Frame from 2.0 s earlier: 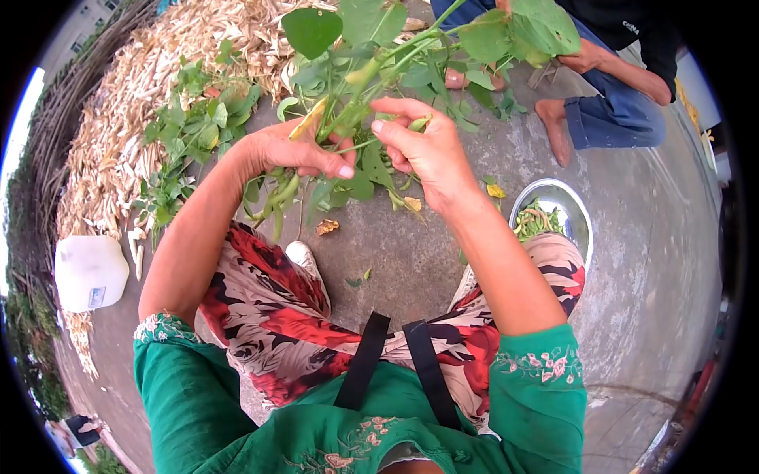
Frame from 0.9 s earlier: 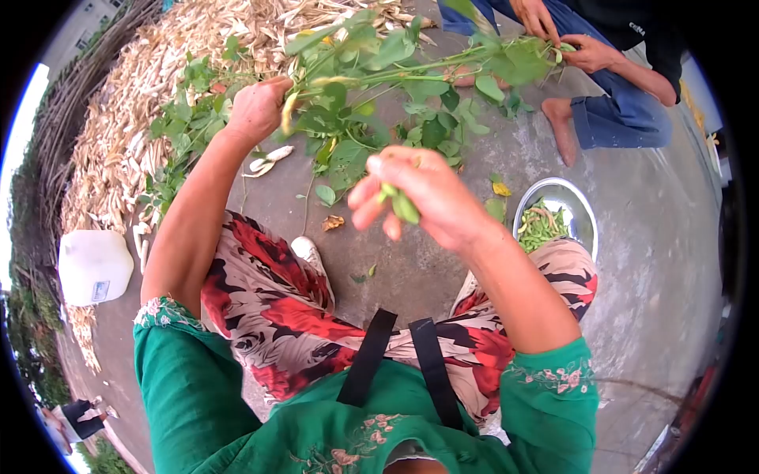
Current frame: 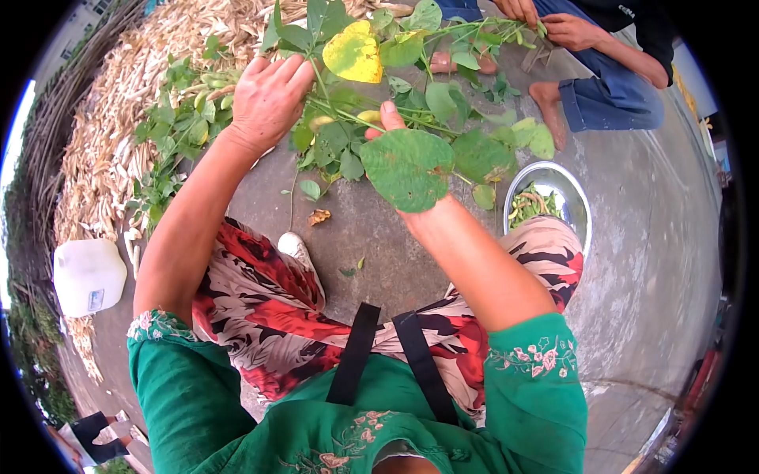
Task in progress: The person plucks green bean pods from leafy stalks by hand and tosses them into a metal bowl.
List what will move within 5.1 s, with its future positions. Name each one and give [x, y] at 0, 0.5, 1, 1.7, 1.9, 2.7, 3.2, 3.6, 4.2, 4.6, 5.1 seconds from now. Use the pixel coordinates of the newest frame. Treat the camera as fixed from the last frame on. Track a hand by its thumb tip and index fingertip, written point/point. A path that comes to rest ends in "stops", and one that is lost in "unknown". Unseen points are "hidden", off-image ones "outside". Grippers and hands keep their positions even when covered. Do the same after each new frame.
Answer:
leafy soybean stalk: [350, 109] [340, 90] [282, 63] [330, 50] [362, 61] [406, 145] [348, 50] [357, 36] [347, 44] [355, 39] [350, 36]
handful of green bean pods: [388, 168] [377, 182] [302, 225] [352, 134] [356, 119] [357, 148] [358, 172] [389, 191] [408, 183] [407, 183] [414, 156]
left hand: [299, 84]/[304, 75] [279, 91]/[288, 73] [237, 81]/[230, 78] [317, 94]/[313, 88] [334, 103]/[331, 89] [340, 93]/[344, 83] [280, 73]/[281, 48] [307, 75]/[299, 54] [302, 70]/[287, 43] [306, 74]/[303, 52] [310, 64]/[315, 65]
right hand: [392, 99]/[375, 118] [386, 105]/[378, 120] [296, 227]/[303, 242] [326, 121]/[328, 123] [319, 116]/[328, 116] [355, 185]/[362, 209] [343, 220]/[355, 228] [385, 182]/[378, 177] [397, 155]/[399, 161] [395, 160]/[394, 162] [406, 139]/[400, 130]

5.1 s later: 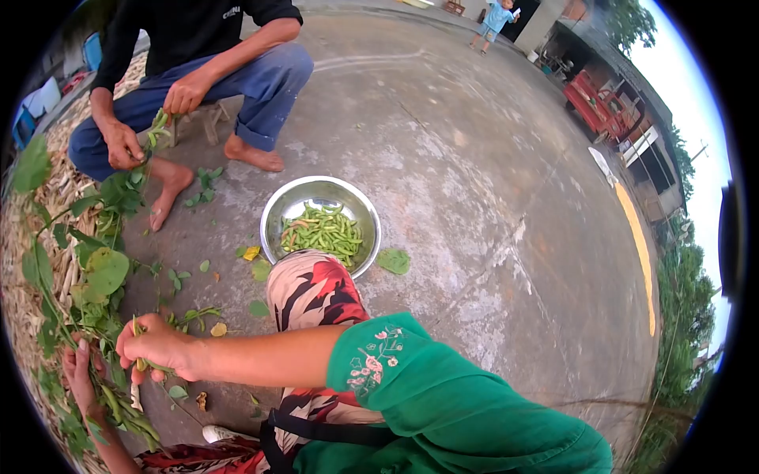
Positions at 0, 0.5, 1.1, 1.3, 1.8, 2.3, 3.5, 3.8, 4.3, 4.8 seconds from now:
leafy soybean stalk: [77, 302] [102, 313] [114, 332] [118, 337] [120, 334] [120, 293] [126, 305] [119, 293] [131, 290] [150, 313]
handful of green bean pods: [142, 353] [129, 336] [134, 323] [138, 329] [135, 319] [148, 298] [152, 327] [151, 321] [145, 309] [160, 366]
left hand: [80, 343]/[83, 337] [108, 349]/[117, 350] [141, 369]/[127, 340] [141, 374]/[121, 330] [105, 357]/[93, 335] [121, 373]/[101, 349] [90, 380]/[75, 353] [94, 377]/[80, 350] [121, 374]/[121, 359] [101, 371]/[95, 359]
right hand: [128, 352]/[125, 347] [123, 349]/[116, 343] [130, 348]/[125, 342] [133, 348]/[129, 343] [129, 336]/[131, 330] [126, 290]/[129, 287] [145, 340]/[146, 333] [143, 333]/[135, 322] [124, 323]/[133, 312] [141, 354]/[146, 356]

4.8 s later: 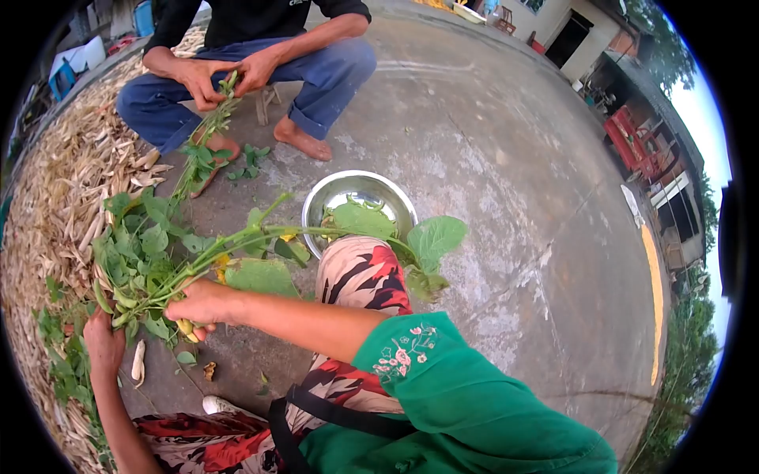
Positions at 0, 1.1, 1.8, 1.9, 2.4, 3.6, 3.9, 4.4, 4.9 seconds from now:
leafy soybean stalk: [184, 273] [147, 287] [138, 298] [128, 311] [129, 330] [131, 338] [129, 342] [125, 358] [129, 360]
handful of green bean pods: [186, 326] [365, 185] hidden hidden hidden hidden hidden hidden hidden
handful of green bean pods: hidden hidden hidden hidden hidden [109, 306] [107, 310] [104, 317] [102, 324]
left hand: [115, 323]/[111, 309] [107, 345]/[105, 328] [93, 323]/[91, 311] [80, 324]/[81, 313] [66, 312]/[75, 298] [38, 306]/[50, 310] [33, 313]/[44, 318] stops
right hand: [168, 311]/[173, 314] [361, 169]/[360, 173] [193, 208]/[194, 204] [158, 257]/[159, 244] [114, 337]/[113, 284] [105, 292]/[101, 285] [102, 289]/[113, 285] [97, 341]/[104, 332] [92, 343]/[103, 342]

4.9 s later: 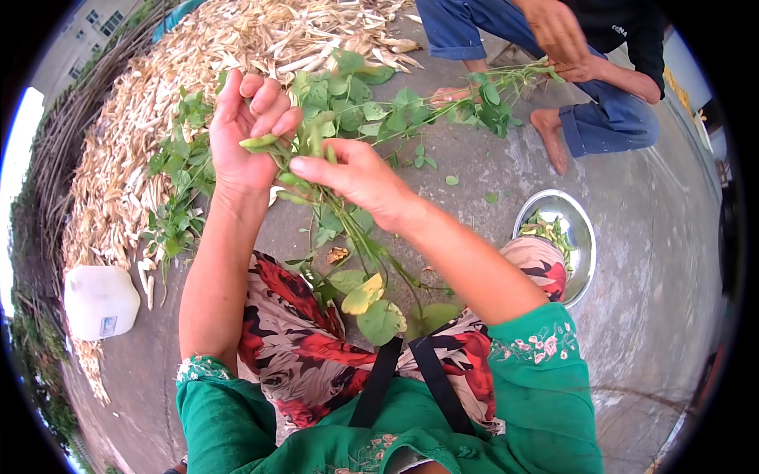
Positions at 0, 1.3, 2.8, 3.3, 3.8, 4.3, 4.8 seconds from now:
leafy soybean stalk: [338, 213] [323, 219] [362, 238] [312, 185] [303, 190] [323, 214] [342, 224]
handful of green bean pods: [328, 154] [329, 174] [339, 142] [287, 343] [379, 128] [342, 133] [347, 126]
left hand: [232, 73]/[244, 94] [216, 84]/[223, 100] [274, 66]/[282, 85] [235, 78]/[236, 93] [292, 83]/[301, 97] [312, 78]/[320, 99] [300, 77]/[309, 98]
right hand: [300, 162]/[307, 169] [315, 184]/[318, 186] [308, 147]/[322, 149] [265, 286]/[269, 280] [348, 134]/[349, 129] [297, 176]/[322, 108] [308, 137]/[321, 125]

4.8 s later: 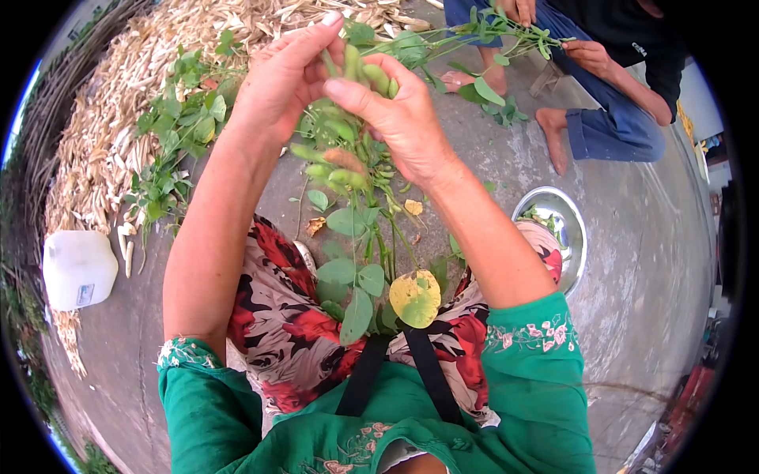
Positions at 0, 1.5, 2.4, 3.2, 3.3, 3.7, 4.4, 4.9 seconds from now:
leafy soybean stalk: [356, 190] [355, 192] [320, 168] [360, 172] [365, 181] [379, 186] [380, 208] [355, 227]
handful of green bean pods: [377, 81] [359, 120] [359, 116] [354, 104] [369, 95] [385, 83] [377, 92] [330, 127]
left hand: [331, 22]/[336, 48] [292, 11]/[304, 39] [237, 17]/[252, 22] [259, 15]/[274, 22] [261, 5]/[279, 17] [257, 2]/[276, 20] [269, 23]/[274, 38] [272, 24]/[261, 44]
right hand: [333, 85]/[345, 78] [329, 133]/[346, 117] [327, 132]/[333, 120] [317, 119]/[340, 104] [324, 105]/[343, 99] [349, 82]/[356, 84] [352, 83]/[349, 87] [318, 143]/[331, 126]

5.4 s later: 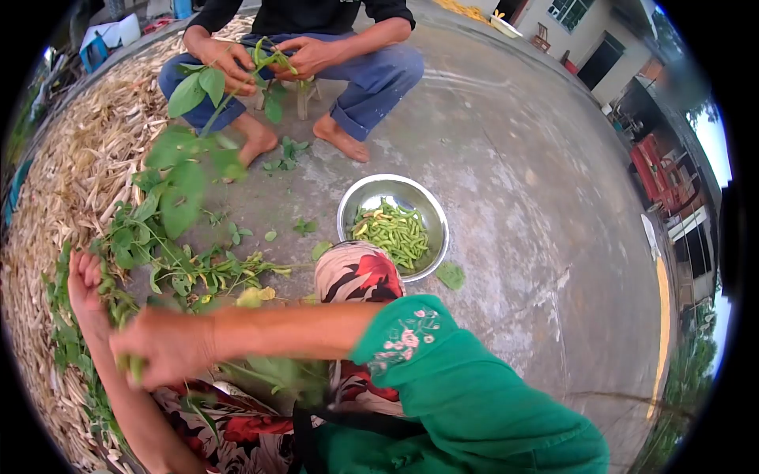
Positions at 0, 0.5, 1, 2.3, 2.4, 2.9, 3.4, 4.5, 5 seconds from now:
leafy soybean stalk: [202, 367] [193, 327] [199, 350] [177, 329] [178, 329] [178, 327] [199, 334] [174, 358] [145, 311]
handful of green bean pods: [133, 365] [343, 160] hidden hidden hidden hidden hidden hidden hidden
handful of green bean pods: hidden hidden hidden [136, 259] [145, 258] [147, 280] [142, 274] hidden hidden
left hand: [72, 257]/[75, 273] [60, 261]/[70, 271] [64, 255]/[76, 270] [70, 250]/[87, 264] [68, 252]/[83, 264] [64, 257]/[79, 272] [73, 251]/[89, 265] [81, 250]/[94, 263] [49, 270]/[61, 273]
right hand: [148, 396]/[139, 378] [304, 162]/[313, 157] [391, 197]/[390, 185] [136, 286]/[136, 248] [137, 275]/[137, 247] [132, 282]/[134, 264] [133, 290]/[137, 281] [140, 325]/[160, 314] [132, 338]/[143, 346]

